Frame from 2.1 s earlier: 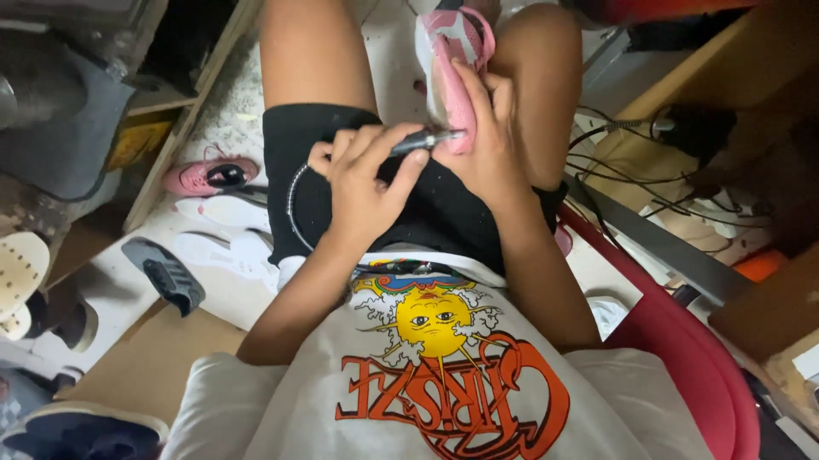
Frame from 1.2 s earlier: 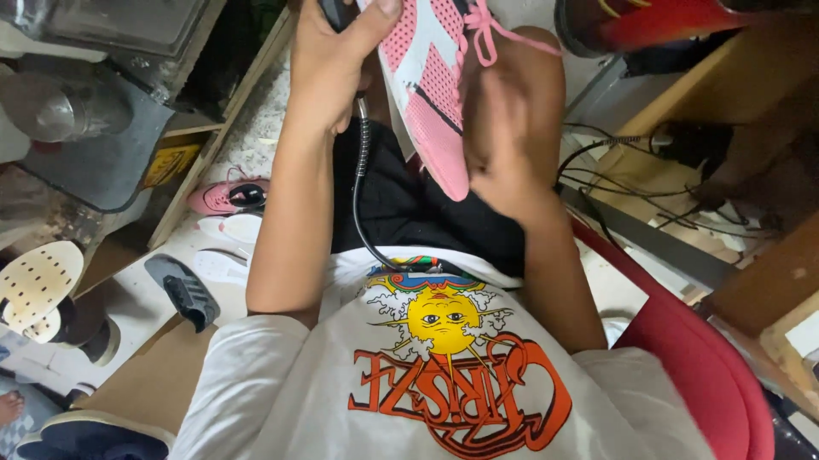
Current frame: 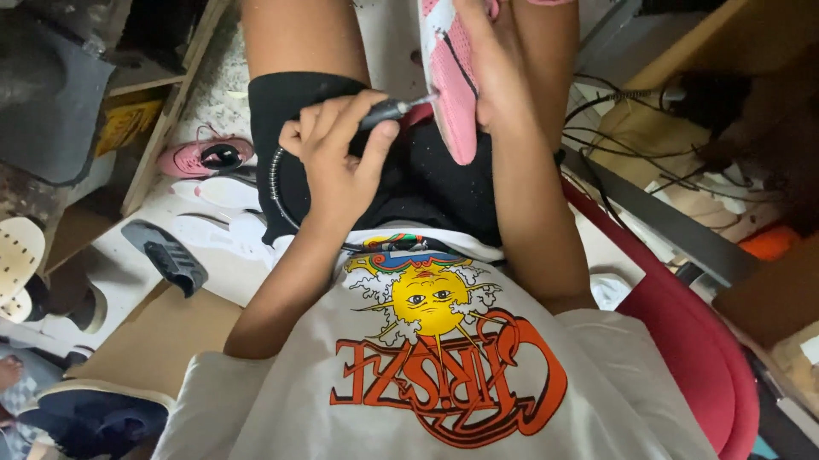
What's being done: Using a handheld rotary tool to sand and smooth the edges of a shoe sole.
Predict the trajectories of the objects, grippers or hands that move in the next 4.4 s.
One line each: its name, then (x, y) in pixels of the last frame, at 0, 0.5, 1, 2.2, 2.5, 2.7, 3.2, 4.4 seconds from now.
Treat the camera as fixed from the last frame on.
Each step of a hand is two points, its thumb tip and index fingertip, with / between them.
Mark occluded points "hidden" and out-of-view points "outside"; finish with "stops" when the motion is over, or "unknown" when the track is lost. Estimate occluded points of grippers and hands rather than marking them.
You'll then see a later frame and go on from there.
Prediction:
pink mesh sneaker: (452, 64) (447, 70) (447, 74) (449, 78) (450, 80) (448, 79) (450, 82) (449, 87)
black rotary tool with flexible shaft: (383, 111) (386, 112) (385, 109) (384, 105) (379, 98) stops
left hand: (393, 120)/(392, 104) (396, 120)/(394, 103) (397, 120)/(392, 99) (397, 114)/(391, 101) (393, 106)/(387, 91) stops
right hand: outside/(445, 6) outside outside (447, 2)/outside (449, 1)/(444, 1) (450, 4)/outside (458, 5)/outside (454, 14)/(448, 1)

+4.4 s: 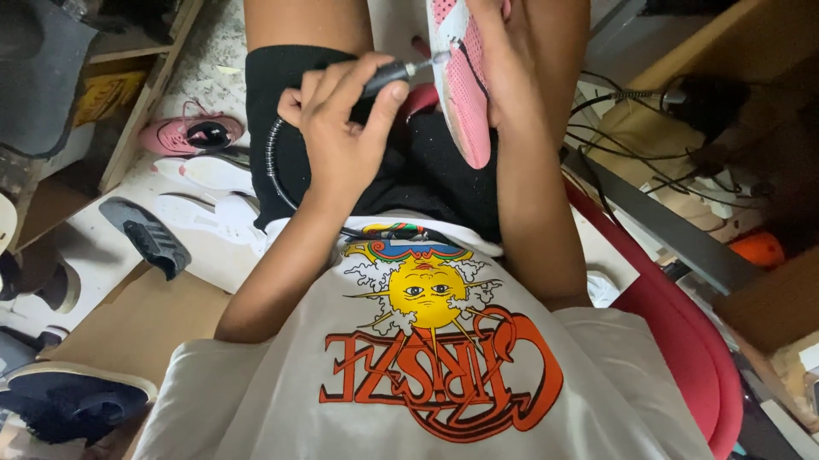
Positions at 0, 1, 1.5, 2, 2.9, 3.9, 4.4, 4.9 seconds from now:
black rotary tool with flexible shaft: (386, 74) (384, 66) (385, 61) (382, 64) (383, 58) (385, 60) (379, 55) (385, 63)
left hand: (403, 86)/(396, 69) (396, 75)/(392, 58) (398, 72)/(394, 54) (396, 76)/(388, 56) (394, 69)/(390, 50) (398, 71)/(391, 53) (392, 65)/(387, 44) (399, 72)/(393, 56)

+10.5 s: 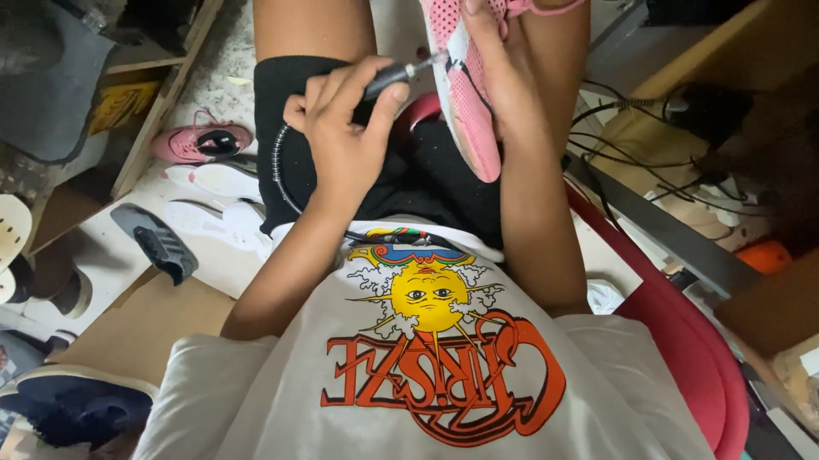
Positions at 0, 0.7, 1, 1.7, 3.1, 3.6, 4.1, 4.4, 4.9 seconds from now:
pink mesh sneaker: (461, 77) (461, 70) (464, 68) outside hidden hidden hidden hidden hidden
pink mesh sneaker: (201, 143) (201, 143) (201, 143) (201, 143) (201, 143) (201, 143) (194, 107) outside (616, 106)
black rotary tool with flexible shaft: (388, 77) (373, 51) (370, 42) (187, 36) (432, 62) (495, 81) (558, 99) (619, 94) (576, 50)
left hand: (403, 88)/(397, 72) (388, 61)/(381, 42) (385, 53)/(375, 32) (213, 51)/(208, 42) (218, 195)/(219, 194) (262, 163)/(260, 161) (195, 146)/(202, 148) (146, 134)/(149, 117) (368, 39)/(397, 5)
right hand: outside (477, 6)/outside (477, 6)/outside outside (478, 87)/(445, 53) unknown

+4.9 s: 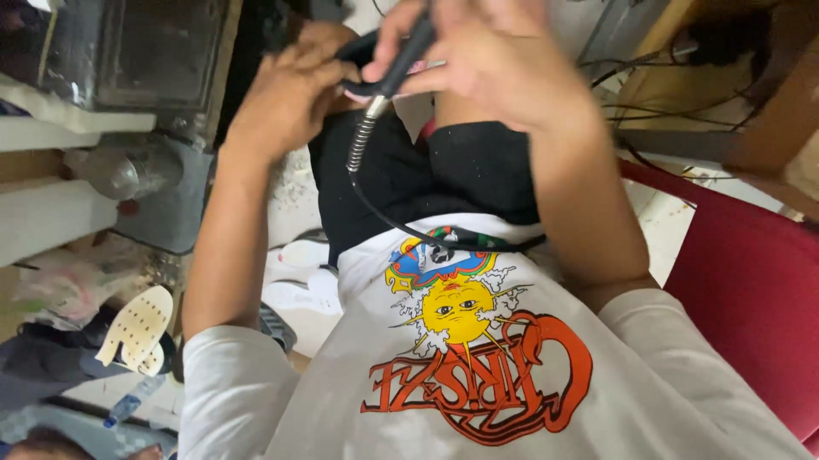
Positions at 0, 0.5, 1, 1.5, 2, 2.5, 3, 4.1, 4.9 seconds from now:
pink mesh sneaker: (416, 64) (444, 38) (441, 70) (440, 104) (437, 110) (439, 110) (444, 112) (457, 118) (459, 118)
black rotary tool with flexible shaft: (412, 45) (320, 50) (326, 80) (376, 116) (384, 120) (385, 119) (389, 121) (386, 113) (385, 112)
left hand: (345, 99)/(358, 71) (313, 78)/(305, 38) (327, 101)/(323, 69) (381, 125)/(380, 108) (390, 127)/(388, 113) (390, 125)/(389, 110) (394, 128)/(392, 113) (391, 122)/(389, 107) (389, 121)/(388, 106)
right hand: (438, 17)/(399, 33) (372, 109)/(362, 55) outside/(434, 15) (413, 40)/(419, 28) (409, 40)/(430, 45) (412, 41)/(434, 48) (414, 44)/(438, 57) (441, 56)/(467, 63) (435, 56)/(469, 63)

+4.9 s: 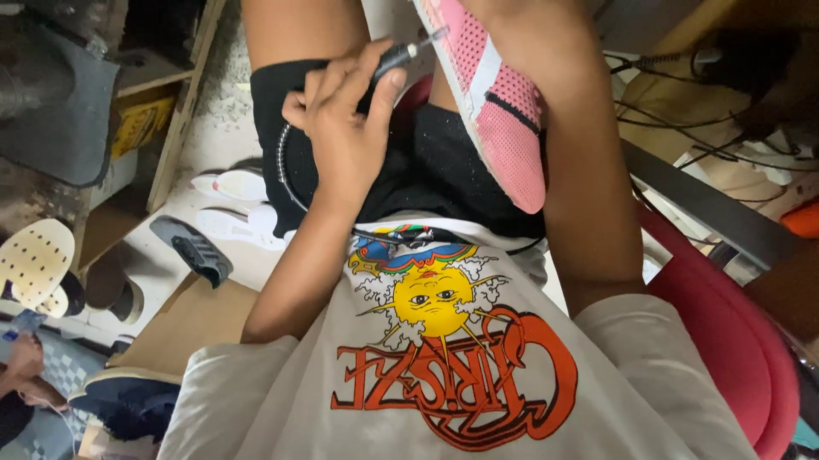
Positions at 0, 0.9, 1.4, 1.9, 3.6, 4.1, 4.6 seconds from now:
black rotary tool with flexible shaft: (392, 59) (386, 50) (386, 52) (389, 51) (380, 38) (376, 18) (371, 15)
left hand: (397, 74)/(395, 49) (392, 64)/(385, 35) (392, 66)/(387, 39) (397, 70)/(393, 42) (388, 53)/(382, 27) (383, 40)/(372, 13) (380, 33)/(370, 7)

